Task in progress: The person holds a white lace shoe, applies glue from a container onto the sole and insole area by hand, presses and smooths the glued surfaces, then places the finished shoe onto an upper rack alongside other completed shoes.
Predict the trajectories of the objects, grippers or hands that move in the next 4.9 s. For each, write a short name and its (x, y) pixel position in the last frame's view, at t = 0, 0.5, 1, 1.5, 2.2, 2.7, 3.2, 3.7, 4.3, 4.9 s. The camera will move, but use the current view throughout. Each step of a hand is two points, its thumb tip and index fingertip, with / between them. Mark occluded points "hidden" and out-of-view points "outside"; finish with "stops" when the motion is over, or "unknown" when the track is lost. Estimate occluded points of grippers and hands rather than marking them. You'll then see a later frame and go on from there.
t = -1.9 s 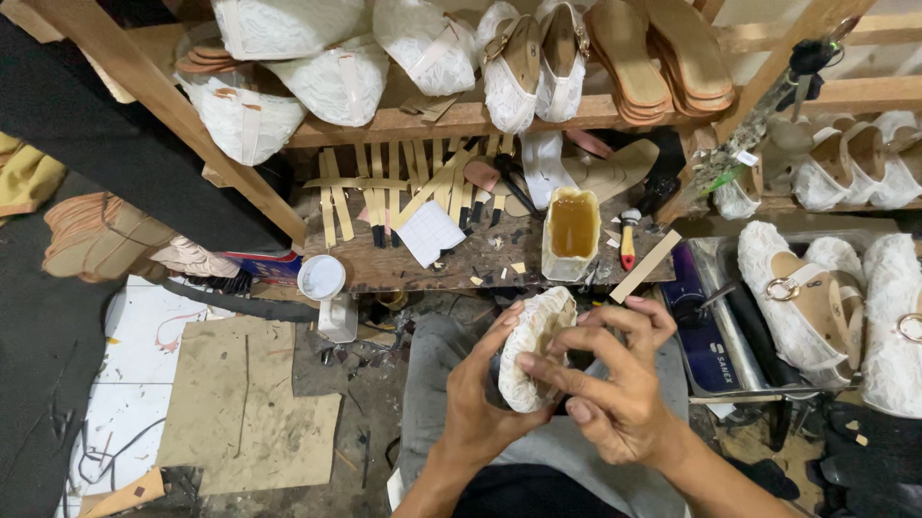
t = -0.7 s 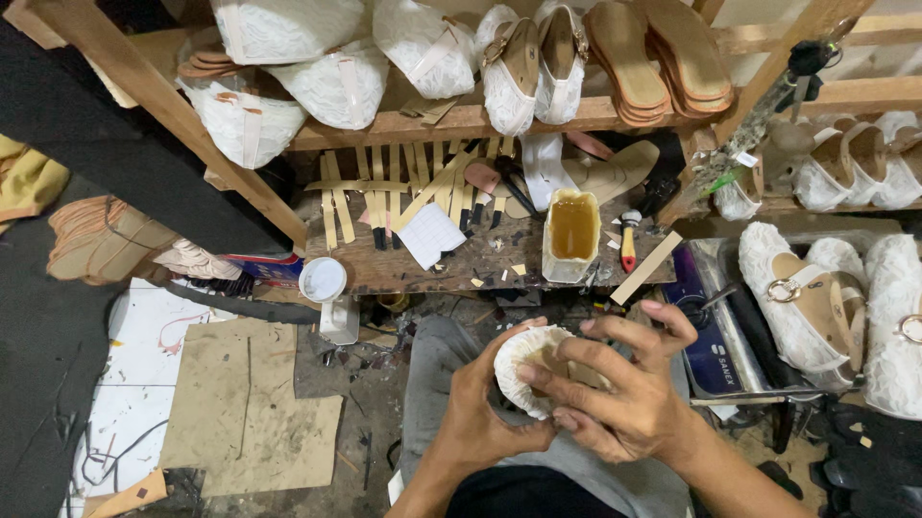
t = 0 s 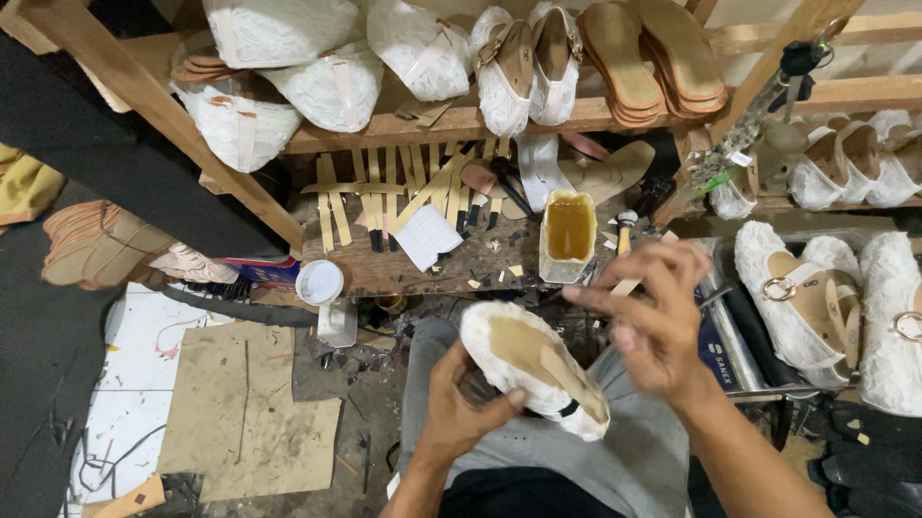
white lace shoe: (534, 368) (513, 399) (530, 378) (528, 381) (528, 390) (528, 400) (526, 404) (524, 404) (484, 397) (510, 400)
left hand: (522, 392)/(506, 331) (471, 380)/(494, 322) (524, 390)/(499, 317) (526, 394)/(500, 322) (527, 397)/(503, 320) (526, 395)/(507, 320) (518, 389)/(504, 316) (512, 381)/(506, 315) (441, 343)/(479, 332) (489, 371)/(493, 318)
right hand: (610, 323)/(576, 292) (588, 251)/(570, 238) (580, 381)/(553, 308) (581, 378)/(543, 313) (568, 377)/(537, 321) (574, 366)/(545, 312) (563, 381)/(539, 329) (562, 390)/(541, 344) (598, 260)/(575, 220) (597, 312)/(572, 284)

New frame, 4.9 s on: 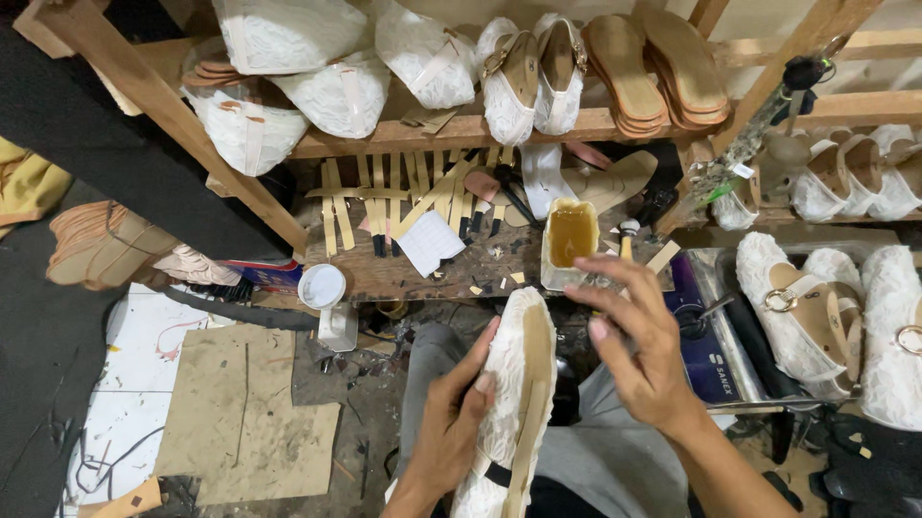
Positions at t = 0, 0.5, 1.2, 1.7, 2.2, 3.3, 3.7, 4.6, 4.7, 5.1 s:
white lace shoe: (510, 407) (520, 409) (520, 410) (518, 411) (519, 415) (520, 417) (511, 409) (503, 387) stops
left hand: (489, 378)/(494, 325) (498, 377)/(502, 321) (502, 379)/(505, 324) (498, 374)/(506, 323) (499, 375)/(507, 327) (504, 383)/(514, 331) (472, 353)/(494, 326) (481, 368)/(493, 328) (491, 371)/(497, 326) (494, 379)/(496, 329)
right hand: (599, 320)/(574, 292) (607, 413)/(528, 347) (568, 402)/(539, 342) (563, 420)/(534, 361) (560, 424)/(535, 373) (577, 387)/(541, 354) (589, 368)/(556, 346) (581, 362)/(546, 317) (582, 385)/(531, 325) (569, 375)/(535, 326)

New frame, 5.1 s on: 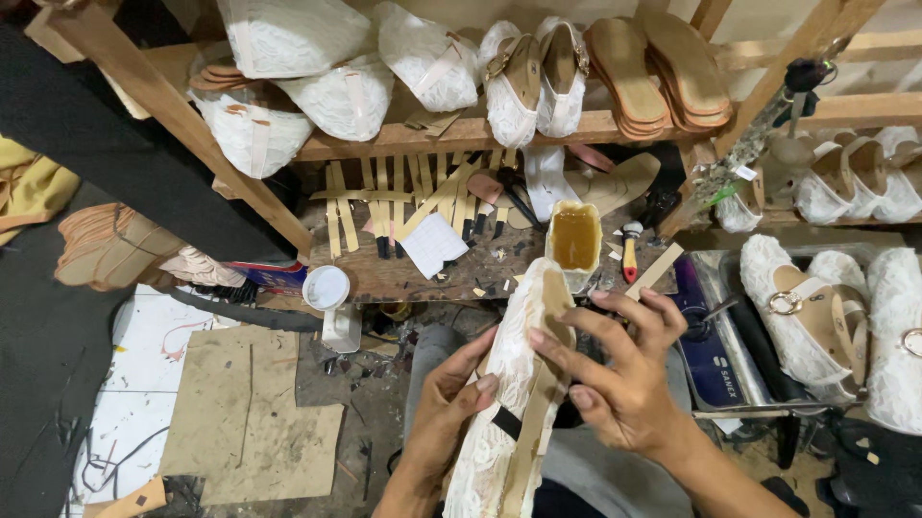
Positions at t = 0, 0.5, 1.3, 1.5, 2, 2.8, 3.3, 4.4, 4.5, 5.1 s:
white lace shoe: (511, 391) (512, 394) (510, 394) (510, 393) (509, 392) (515, 398) (519, 402) (492, 357) (492, 355) (521, 348)
left hand: (497, 381)/(500, 331) (494, 377)/(499, 332) (490, 374)/(495, 328) (492, 373)/(494, 326) (494, 375)/(495, 327) (499, 387)/(501, 335) (502, 403)/(504, 344) (482, 401)/(462, 353) (474, 391)/(459, 349) (528, 402)/(501, 356)
right hand: (572, 377)/(538, 328) (565, 400)/(535, 355) (555, 431)/(528, 383) (555, 431)/(533, 384) (554, 437)/(532, 403) (566, 411)/(539, 387) (583, 370)/(549, 349) (595, 262)/(561, 230) (593, 265)/(568, 252) (579, 382)/(534, 335)

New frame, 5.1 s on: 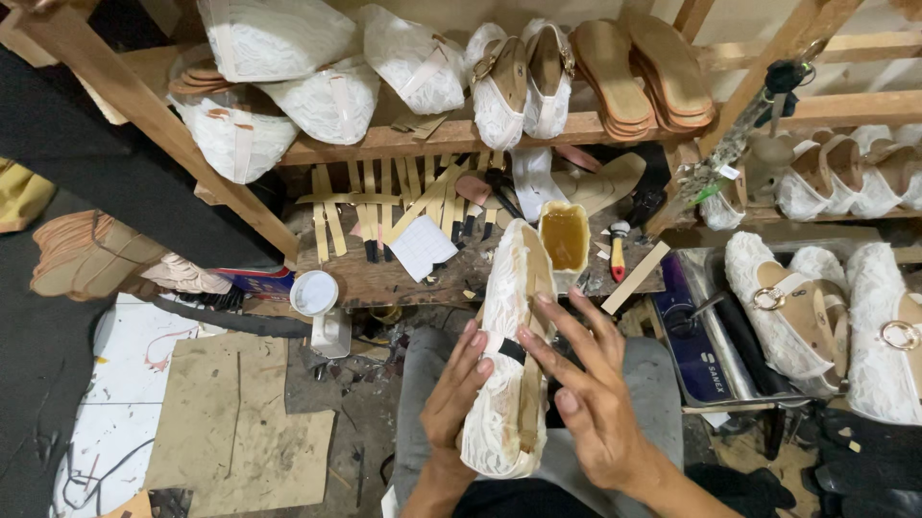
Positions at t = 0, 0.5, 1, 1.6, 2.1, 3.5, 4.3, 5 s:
white lace shoe: (511, 350) (511, 352) (512, 353) (506, 353) (472, 339) (487, 372) (483, 372) (477, 373)
left hand: (520, 404)/(492, 358) (512, 400)/(494, 365) (515, 404)/(495, 365) (513, 408)/(490, 364) (415, 375)/(409, 331) (452, 329)/(494, 324) (448, 325)/(498, 324) (448, 331)/(491, 329)
right hand: (570, 383)/(524, 336) (566, 401)/(528, 358) (560, 427)/(528, 385) (554, 453)/(522, 419) (612, 253)/(588, 224) (537, 404)/(489, 380) (514, 452)/(486, 428) (530, 437)/(498, 449)

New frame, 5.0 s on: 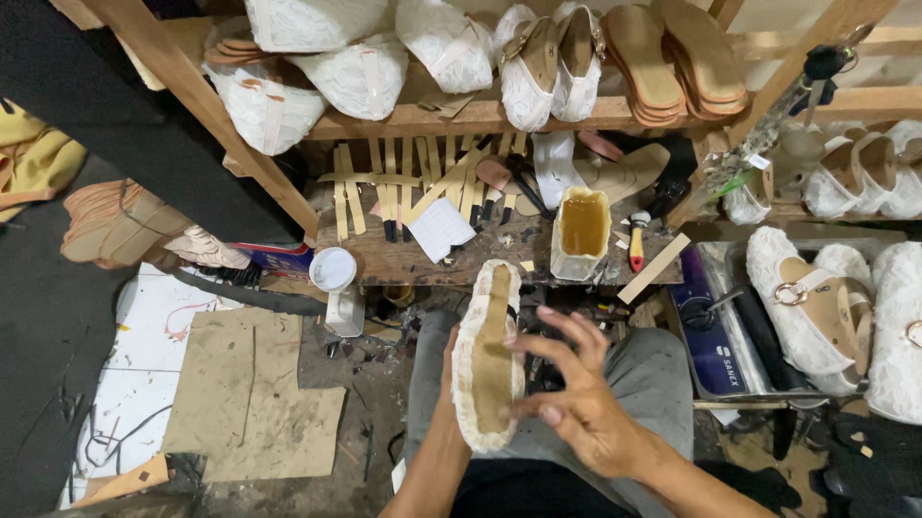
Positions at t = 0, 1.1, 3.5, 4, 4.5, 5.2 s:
white lace shoe: (488, 357) (506, 390) outside outside outside hidden
white lace shoe: hidden outside outside outside (915, 136) (556, 305)
left hand: (463, 313)/(506, 313) (472, 348)/(523, 330) unknown
right hand: (543, 414)/(510, 426) (601, 360)/(606, 255) outside outside outside (648, 387)/(727, 337)

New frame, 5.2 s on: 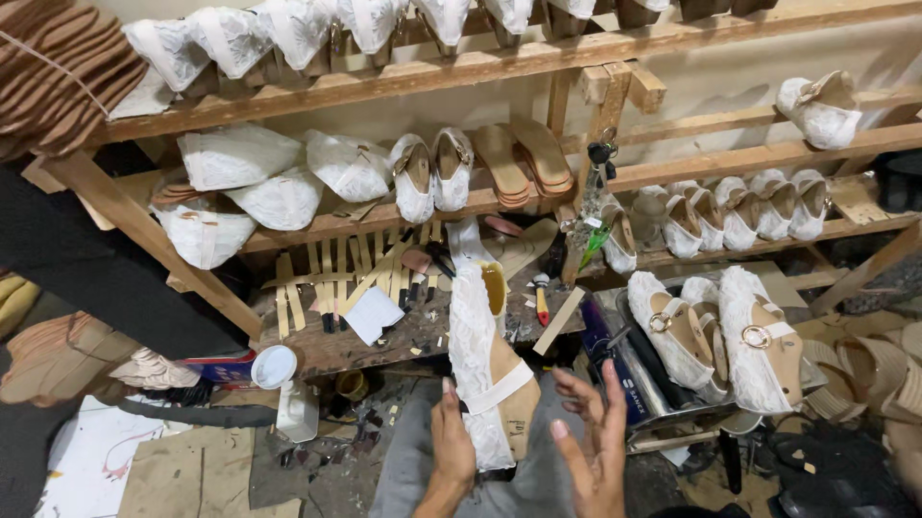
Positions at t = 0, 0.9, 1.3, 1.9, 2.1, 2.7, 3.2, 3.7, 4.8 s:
white lace shoe: (488, 368) (451, 400) (407, 420) (425, 388) (439, 365) (445, 364) (445, 366) (444, 368) (424, 395)
left hand: (446, 378)/(470, 367) (426, 442)/(402, 399) (403, 460)/(364, 418) (422, 430)/(399, 393) (434, 406)/(416, 377) (445, 406)/(427, 377) (447, 408)/(426, 380) (444, 411)/(425, 383) (426, 436)/(399, 399)
right hand: (554, 421)/(609, 364) (538, 373)/(557, 345) (513, 312)/(489, 295) (497, 331)/(482, 329) (488, 377)/(454, 349) (481, 383)/(453, 359) (480, 403)/(451, 377) (479, 405)/(450, 383) (506, 305)/(483, 285)

